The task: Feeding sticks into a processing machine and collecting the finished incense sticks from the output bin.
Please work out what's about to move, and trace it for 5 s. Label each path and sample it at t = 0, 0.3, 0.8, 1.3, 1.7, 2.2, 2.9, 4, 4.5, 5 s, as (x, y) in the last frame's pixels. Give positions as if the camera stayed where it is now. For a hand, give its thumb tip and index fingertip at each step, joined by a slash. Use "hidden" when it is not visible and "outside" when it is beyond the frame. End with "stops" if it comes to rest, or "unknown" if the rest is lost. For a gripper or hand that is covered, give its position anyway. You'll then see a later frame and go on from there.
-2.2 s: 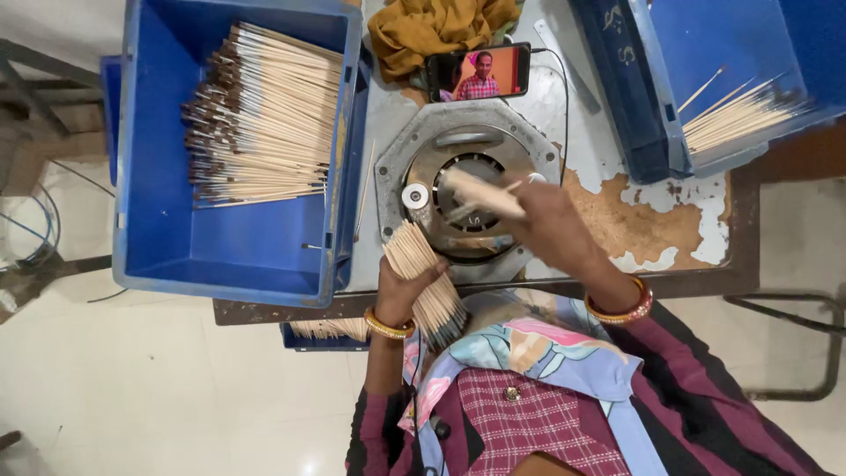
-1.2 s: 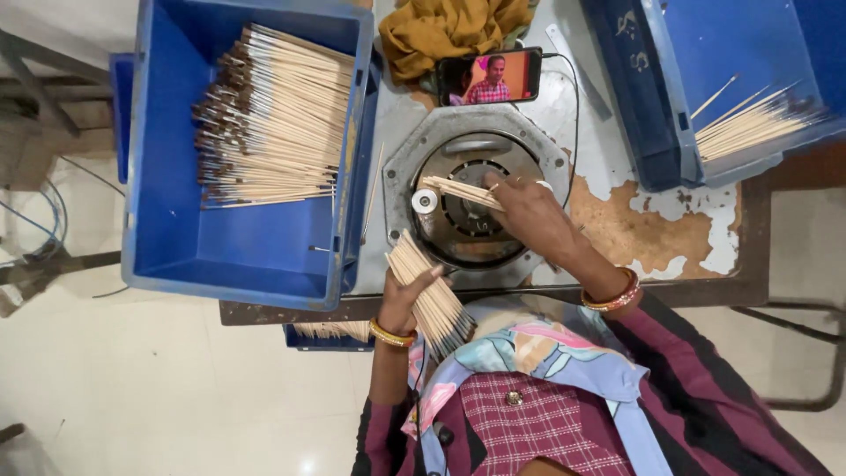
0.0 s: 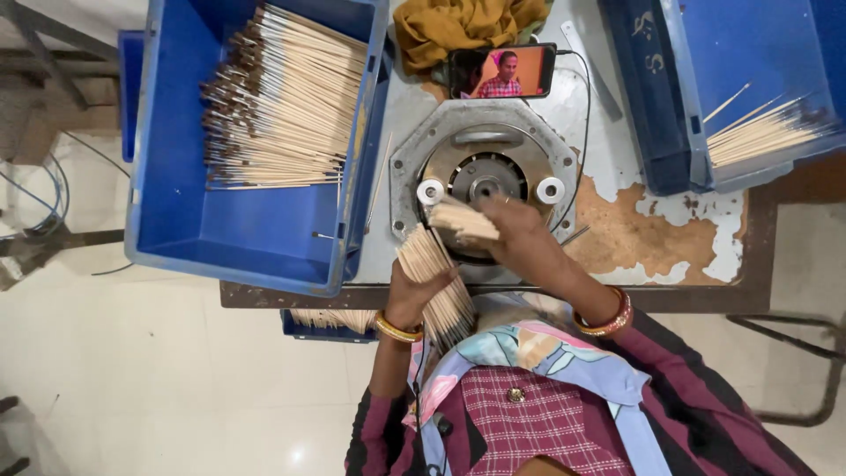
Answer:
small bundle of wooden sticks: (472, 222) (502, 187) (468, 225) (478, 191) (455, 250) (478, 194) (483, 195) (482, 193) (507, 207) (489, 205)
left hand: (453, 273)/(441, 249) (448, 257)/(439, 238) (449, 272)/(438, 249) (430, 260)/(425, 247) (458, 269)/(453, 251) (434, 270)/(431, 259) (444, 269)/(440, 256) (438, 271)/(435, 260) (455, 267)/(448, 254) (449, 275)/(440, 258)
right hand: (471, 239)/(472, 207) (522, 196)/(513, 168) (489, 231)/(470, 201) (508, 197)/(494, 171) (472, 265)/(459, 241) (507, 200)/(493, 177) (510, 200)/(500, 179) (504, 195)/(492, 176) (514, 229)/(510, 197) (501, 214)/(487, 185)

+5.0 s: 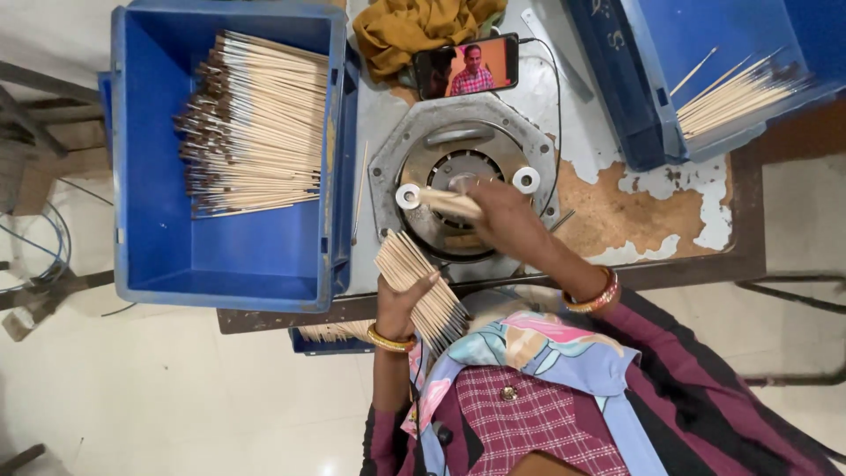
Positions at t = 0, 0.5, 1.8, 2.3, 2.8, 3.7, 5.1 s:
small bundle of wooden sticks: (460, 205) (455, 196) (445, 255) (456, 197) (494, 189) (486, 196) (440, 240)
left hand: (434, 279)/(424, 262) (411, 266)/(411, 256) (447, 274)/(442, 246) (429, 280)/(424, 270) (435, 266)/(433, 256) (428, 262)/(423, 253) (436, 277)/(429, 259)
right hand: (474, 213)/(455, 186) (488, 197)/(468, 177) (466, 268)/(453, 244) (475, 200)/(464, 181) (494, 201)/(496, 186) (487, 204)/(479, 185) (458, 248)/(445, 222)

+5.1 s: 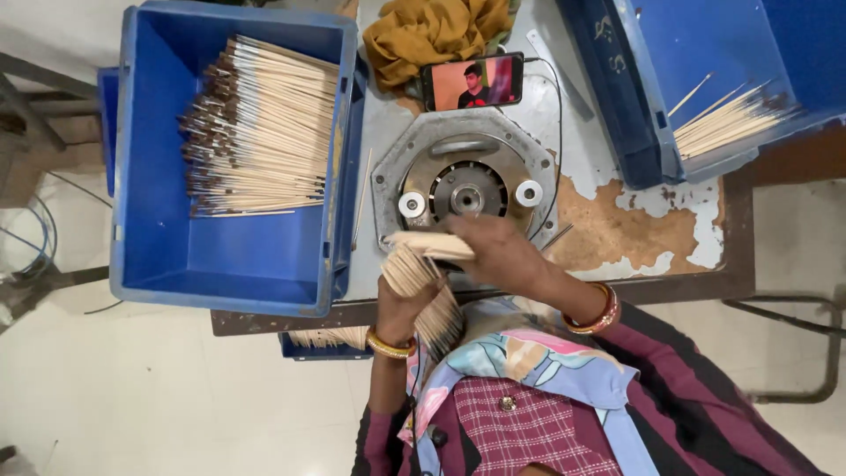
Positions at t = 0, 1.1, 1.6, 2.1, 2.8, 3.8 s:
large bundle of dark-tipped wooden sticks: (422, 291) (419, 282) (425, 293) (438, 292) (438, 297) (410, 305)
small bundle of wooden sticks: (443, 246) (478, 197) (471, 202) (480, 218) (488, 227) hidden
left hand: (436, 282)/(430, 265) (438, 271)/(427, 261) (438, 281)/(426, 264) (454, 288)/(439, 267) (456, 293)/(442, 272) (412, 285)/(408, 271)
right hand: (461, 254)/(449, 228) (492, 206)/(489, 188) (472, 220)/(468, 193) (456, 234)/(454, 225) (463, 242)/(465, 229) (697, 88)/(703, 84)

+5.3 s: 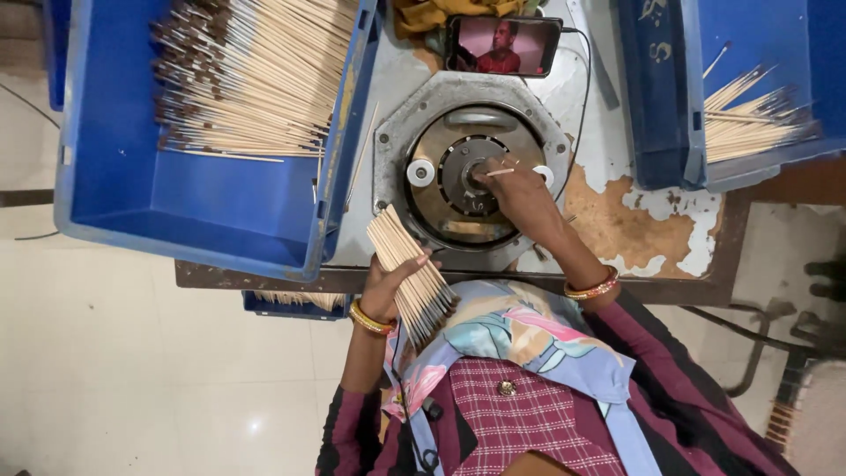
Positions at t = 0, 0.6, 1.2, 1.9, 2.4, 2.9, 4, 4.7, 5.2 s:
large bundle of dark-tipped wooden sticks: (410, 274) (409, 263) (425, 267) (426, 268) (408, 274) (435, 275) (410, 270) (407, 266) (417, 271)
small bundle of wooden sticks: (501, 172) (475, 164) (464, 226) (451, 235) (468, 177) (460, 232) (471, 175) (472, 176) (486, 223)
left hand: (420, 259)/(417, 243) (421, 248)/(419, 238) (442, 261)/(439, 245) (446, 266)/(443, 246) (411, 258)/(408, 249) (457, 275)/(456, 243) (419, 257)/(419, 245) (424, 256)/(421, 244) (443, 266)/(440, 248)
right hand: (484, 177)/(493, 172) (508, 182)/(498, 161) (481, 247)/(479, 234) (468, 237)/(468, 221) (499, 183)/(492, 171) (471, 254)/(468, 234) (502, 186)/(489, 163) (504, 185)/(494, 159) (502, 247)/(493, 230)

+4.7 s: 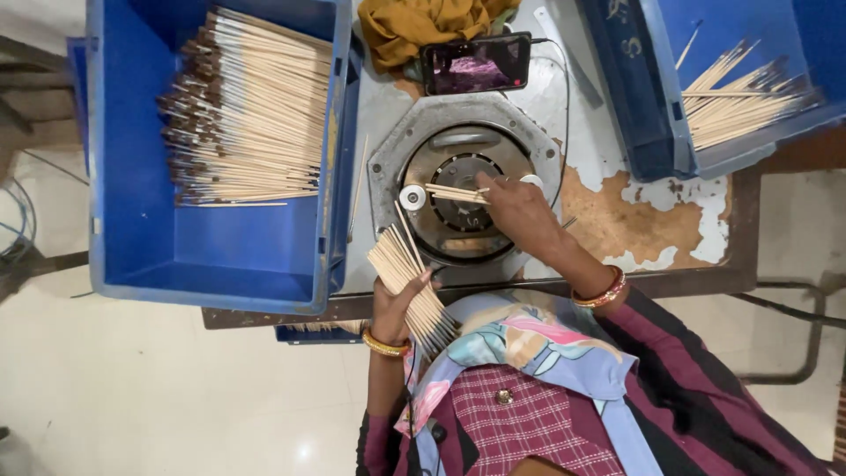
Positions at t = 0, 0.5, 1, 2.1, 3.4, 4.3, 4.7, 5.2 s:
small bundle of wooden sticks: (463, 194) (476, 239) (457, 200) (434, 280) (461, 199) (460, 196) (495, 213) (464, 201)
left hand: (427, 277)/(423, 266) (444, 285)/(439, 268) (423, 283)/(419, 275) (444, 288)/(434, 266) (419, 276)/(419, 268) (421, 279)/(422, 270) (438, 276)/(430, 257) (433, 287)/(427, 272)
right hand: (494, 199)/(481, 175) (496, 261)/(483, 245) (488, 202)/(473, 193) (462, 277)/(446, 255) (496, 199)/(482, 180) (487, 201)/(474, 184) (489, 248)/(482, 235) (485, 206)/(471, 189)

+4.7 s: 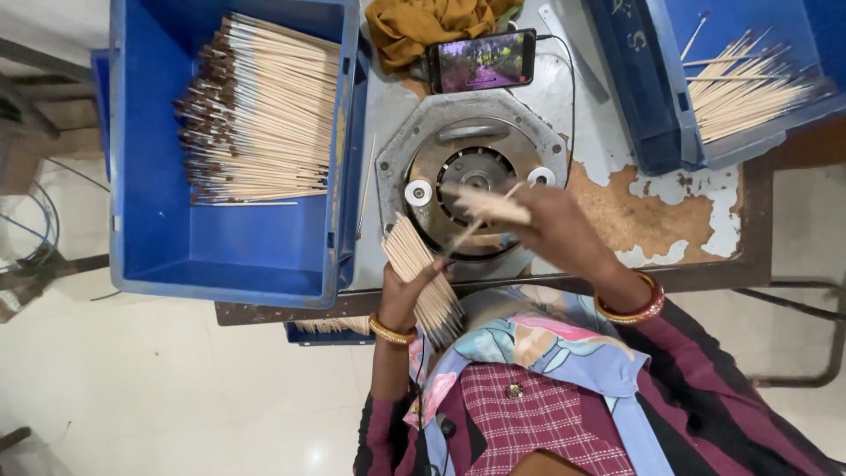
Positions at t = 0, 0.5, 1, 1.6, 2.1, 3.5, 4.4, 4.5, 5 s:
small bundle of wooden sticks: (496, 205) (466, 195) (462, 191) (459, 244) (461, 194) (463, 192) (462, 190) (459, 192) (485, 217)
left hand: (441, 270)/(433, 252) (436, 281)/(430, 267) (421, 262)/(423, 255) (448, 275)/(444, 257) (427, 275)/(426, 264) (428, 261)/(430, 254) (430, 268)/(430, 259) (424, 273)/(426, 264) (445, 269)/(441, 253)
right hand: (490, 240)/(484, 227) (487, 200)/(472, 182) (497, 190)/(486, 178) (481, 259)/(477, 245) (492, 197)/(476, 180) (497, 190)/(480, 174) (497, 193)/(485, 179) (496, 197)/(480, 174) (489, 247)/(480, 231)

